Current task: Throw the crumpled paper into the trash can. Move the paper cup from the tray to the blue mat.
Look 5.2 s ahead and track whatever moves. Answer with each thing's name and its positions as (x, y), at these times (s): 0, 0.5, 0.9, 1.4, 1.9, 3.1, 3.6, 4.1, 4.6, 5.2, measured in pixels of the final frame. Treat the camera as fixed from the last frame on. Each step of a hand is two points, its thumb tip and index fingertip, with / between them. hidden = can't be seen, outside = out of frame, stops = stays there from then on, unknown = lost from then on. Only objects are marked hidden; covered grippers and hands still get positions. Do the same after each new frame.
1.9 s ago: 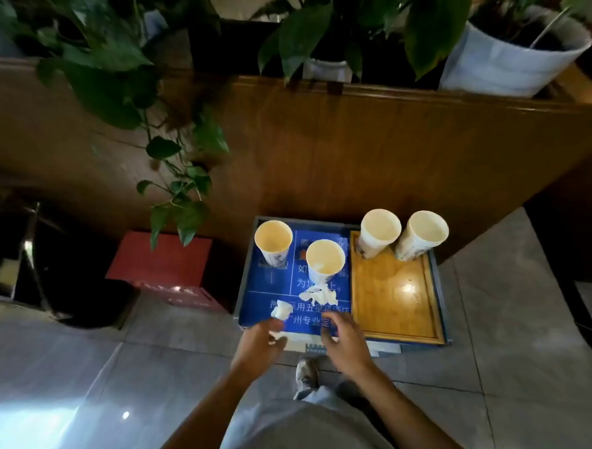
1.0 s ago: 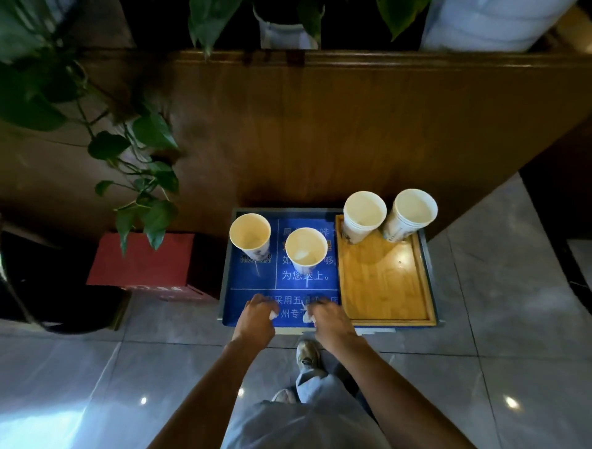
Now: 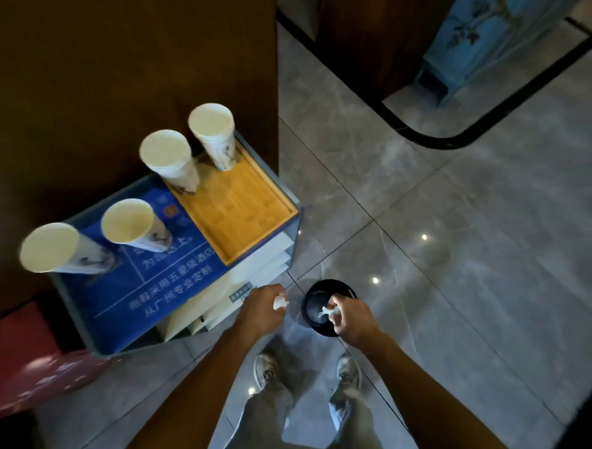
small crumpled white paper: (280, 303) (336, 296) (327, 307) (324, 307) (321, 308) hidden hidden hidden hidden hidden
larger crumpled white paper: (330, 312) (359, 304) (339, 310) hidden hidden hidden hidden hidden hidden hidden
white paper cup: (170, 160) (170, 160) (170, 160) (170, 160) (170, 160) (170, 160) (170, 160) (170, 160) (170, 160) (188, 160)
left hand: (285, 307)/(286, 298) (342, 298)/(341, 293) (328, 309)/(328, 307) (320, 321)/(319, 319) (323, 329)/(323, 326) (222, 415)/(220, 412) (188, 359)/(189, 350) (166, 258)/(155, 241) (165, 152)/(149, 131) (193, 165)/(171, 120)
right hand: (333, 315)/(329, 304) (358, 306)/(354, 299) (340, 314)/(338, 311) (331, 324)/(331, 321) (332, 331)/(334, 328) (297, 402)/(302, 388) (261, 332)/(266, 329) (216, 228)/(214, 216) (190, 143)/(185, 127) (210, 151)/(191, 103)

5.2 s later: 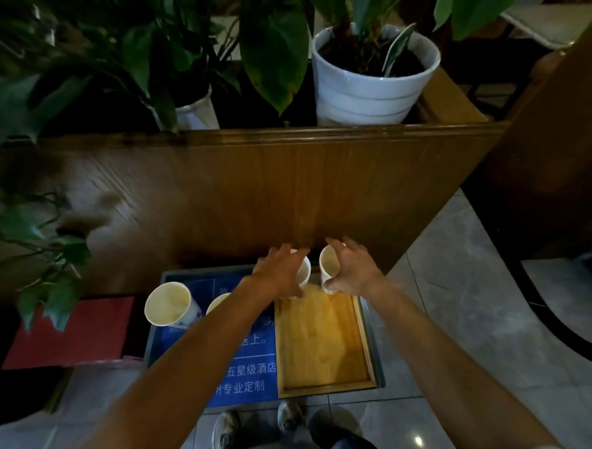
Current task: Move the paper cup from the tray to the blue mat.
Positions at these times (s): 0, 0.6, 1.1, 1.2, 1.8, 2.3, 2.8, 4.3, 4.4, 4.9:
white paper cup: (300, 271) (302, 271) (297, 273) (292, 269) (140, 255) (107, 272) (155, 297) (180, 315) (180, 315) (171, 313)
white paper cup: (329, 268) (328, 269) (331, 271) (330, 265) (229, 244) (199, 259) (217, 300) (222, 328) (222, 327) (223, 320)
white paper cup with yellowish inside: (172, 306) (172, 306) (172, 306) (172, 306) (172, 306) (172, 306) (172, 306) (183, 330) stops
white paper cup with yellowish inside: (217, 303) (217, 303) (217, 303) (217, 303) (217, 303) (217, 303) (217, 303) (214, 346) (214, 345) (216, 340)
left hand: (303, 297)/(306, 248) (296, 301)/(306, 255) (296, 299)/(300, 252) (291, 295)/(295, 245) (126, 298)/(121, 222) (89, 313)/(90, 240) (140, 328)/(152, 279) (169, 346)/(182, 294) (169, 348)/(182, 295) (172, 345)/(175, 288)
right hand: (324, 288)/(329, 238) (326, 288)/(325, 248) (324, 290)/(329, 249) (322, 284)/(327, 242) (208, 284)/(208, 212) (175, 300)/(173, 227) (202, 330)/(206, 273) (207, 363)/(217, 300) (206, 363)/(216, 302) (207, 350)/(221, 296)

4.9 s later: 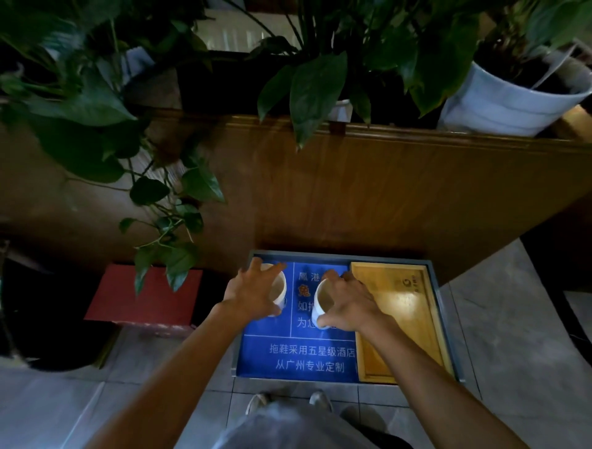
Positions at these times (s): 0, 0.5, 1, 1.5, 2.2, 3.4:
white paper cup: (277, 287) (272, 266) (272, 253) (271, 249) (274, 247) (262, 246)
white paper cup: (323, 300) (309, 265) (303, 254) stops
white paper cup with yellowish inside: (278, 305) (274, 282) hidden hidden hidden hidden
white paper cup with yellowish inside: (318, 318) (305, 283) hidden hidden hidden hidden
left hand: (283, 315)/(284, 264) (276, 292)/(278, 249) (269, 279)/(277, 241) (270, 275)/(276, 236) (271, 275)/(279, 233) (275, 261)/(276, 234)
right hand: (316, 325)/(324, 277) (303, 289)/(309, 248) (297, 277)/(305, 239) (287, 271)/(298, 236) (287, 271)/(300, 235) (290, 264)/(308, 224)

